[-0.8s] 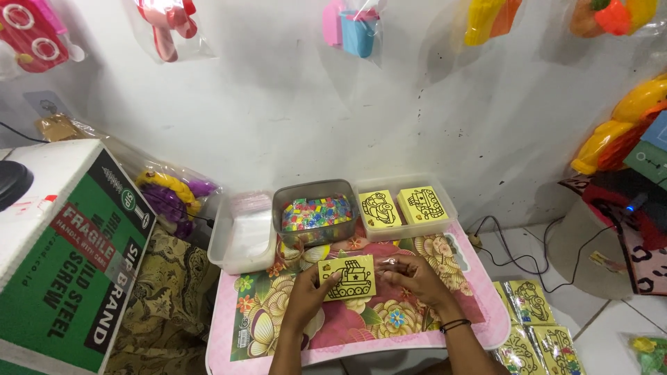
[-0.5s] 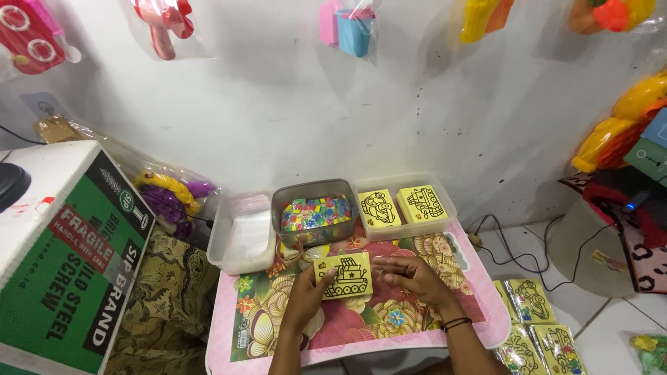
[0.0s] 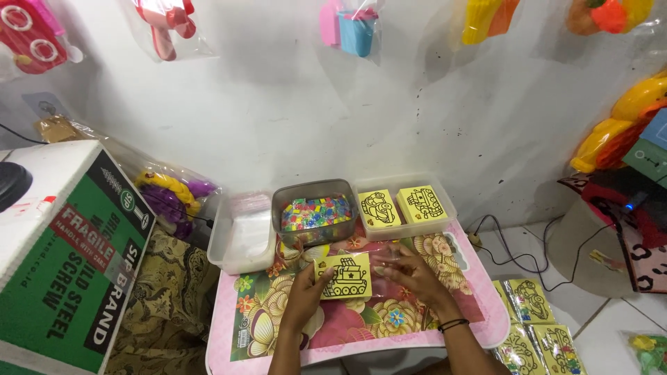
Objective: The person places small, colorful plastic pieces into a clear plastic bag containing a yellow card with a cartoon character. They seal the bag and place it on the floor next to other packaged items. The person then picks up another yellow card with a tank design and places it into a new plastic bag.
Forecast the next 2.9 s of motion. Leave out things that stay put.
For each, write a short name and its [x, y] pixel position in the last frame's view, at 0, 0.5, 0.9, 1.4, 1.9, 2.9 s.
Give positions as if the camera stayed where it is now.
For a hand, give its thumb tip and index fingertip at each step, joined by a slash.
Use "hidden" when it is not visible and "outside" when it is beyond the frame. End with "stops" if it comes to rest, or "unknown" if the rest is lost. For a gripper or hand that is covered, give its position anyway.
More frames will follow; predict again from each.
yellow card with tank design: [343, 277] [343, 275] [341, 277] [340, 277] [335, 271] [334, 266]
small clear plastic bag: [370, 272] [370, 271] [368, 272] [367, 273] [361, 265] [350, 263]
left hand: [332, 269]/[336, 271] [332, 268]/[337, 265] [333, 269]/[337, 268] [333, 269]/[336, 270] [325, 265]/[330, 262] [323, 259]/[329, 260]
right hand: [382, 270]/[373, 259] [382, 271]/[372, 264] [375, 280]/[365, 267] [380, 272]/[371, 273] [395, 257]/[387, 263] [331, 210]/[323, 206]

